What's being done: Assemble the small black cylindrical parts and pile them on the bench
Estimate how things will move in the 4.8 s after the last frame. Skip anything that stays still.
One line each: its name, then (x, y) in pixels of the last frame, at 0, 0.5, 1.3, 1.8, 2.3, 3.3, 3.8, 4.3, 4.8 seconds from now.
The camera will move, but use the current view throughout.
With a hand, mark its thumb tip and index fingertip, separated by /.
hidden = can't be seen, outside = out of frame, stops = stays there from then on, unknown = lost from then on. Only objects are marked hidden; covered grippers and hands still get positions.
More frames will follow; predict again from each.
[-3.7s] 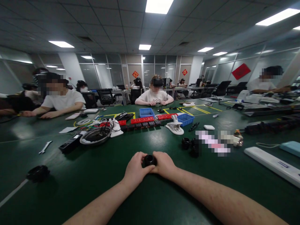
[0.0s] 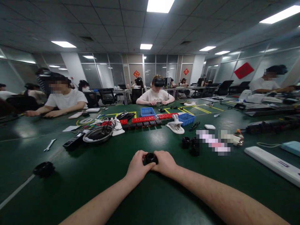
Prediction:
right hand: (150, 166)/(156, 160) (156, 168)/(152, 161) (150, 168)/(156, 160) (157, 169)/(151, 161) (152, 171)/(156, 161) (155, 170)/(154, 162) (150, 173)/(152, 159) (157, 169)/(153, 162) (151, 170)/(155, 160)

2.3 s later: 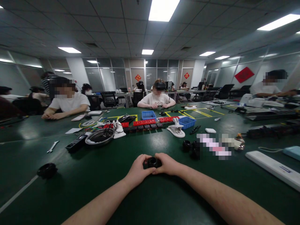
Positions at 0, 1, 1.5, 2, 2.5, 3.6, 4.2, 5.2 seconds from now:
right hand: (153, 174)/(156, 164) (155, 173)/(155, 165) (151, 176)/(153, 161) (157, 172)/(153, 165) (151, 173)/(156, 163) (151, 173)/(156, 163) (158, 172)/(154, 165) (155, 175)/(151, 159)

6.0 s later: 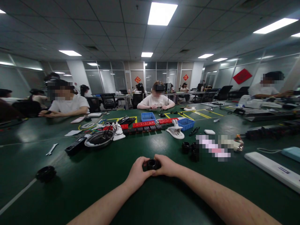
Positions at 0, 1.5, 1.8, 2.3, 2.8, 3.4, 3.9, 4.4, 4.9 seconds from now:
right hand: (153, 176)/(155, 165) (149, 178)/(154, 163) (156, 174)/(150, 165) (152, 175)/(155, 165) (154, 177)/(151, 165) (151, 176)/(155, 165) (151, 176)/(148, 162) (154, 174)/(151, 165) (154, 174)/(151, 166)

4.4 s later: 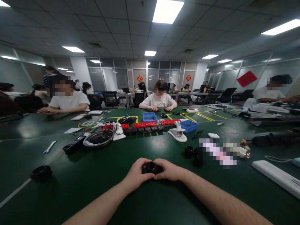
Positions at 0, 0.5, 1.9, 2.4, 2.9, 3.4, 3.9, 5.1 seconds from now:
right hand: (155, 180)/(151, 170) (155, 180)/(151, 171) (154, 182)/(155, 170) (150, 179)/(151, 164) (156, 179)/(154, 170) (149, 182)/(155, 168) (157, 178)/(154, 171) (156, 179)/(153, 171)

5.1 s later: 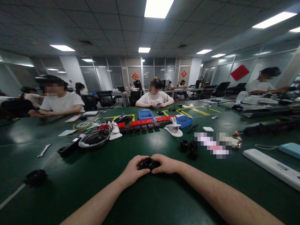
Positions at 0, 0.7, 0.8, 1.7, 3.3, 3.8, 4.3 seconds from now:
right hand: (153, 174)/(150, 167) (146, 173)/(151, 161) (148, 178)/(148, 160) (146, 175)/(152, 162) (149, 180)/(150, 161) (149, 179)/(150, 163) (153, 178)/(148, 158)

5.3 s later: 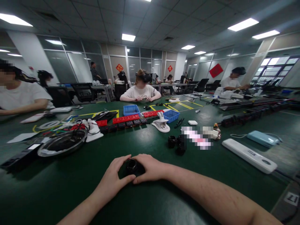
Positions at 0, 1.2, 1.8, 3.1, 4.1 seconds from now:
black threaded cylindrical body: (132, 166) (131, 168) (131, 167) (131, 169) (127, 170)
black ring nut: (133, 168) (132, 170) (131, 169) (132, 170) (143, 155)
left hand: (133, 173)/(130, 156) (131, 176)/(133, 161) (133, 172)/(131, 164) (134, 180)/(132, 166) (133, 176)/(129, 167)
right hand: (134, 184)/(131, 162) (137, 180)/(131, 168) (130, 183)/(136, 166) (128, 179)/(129, 157) (141, 161)/(141, 148)

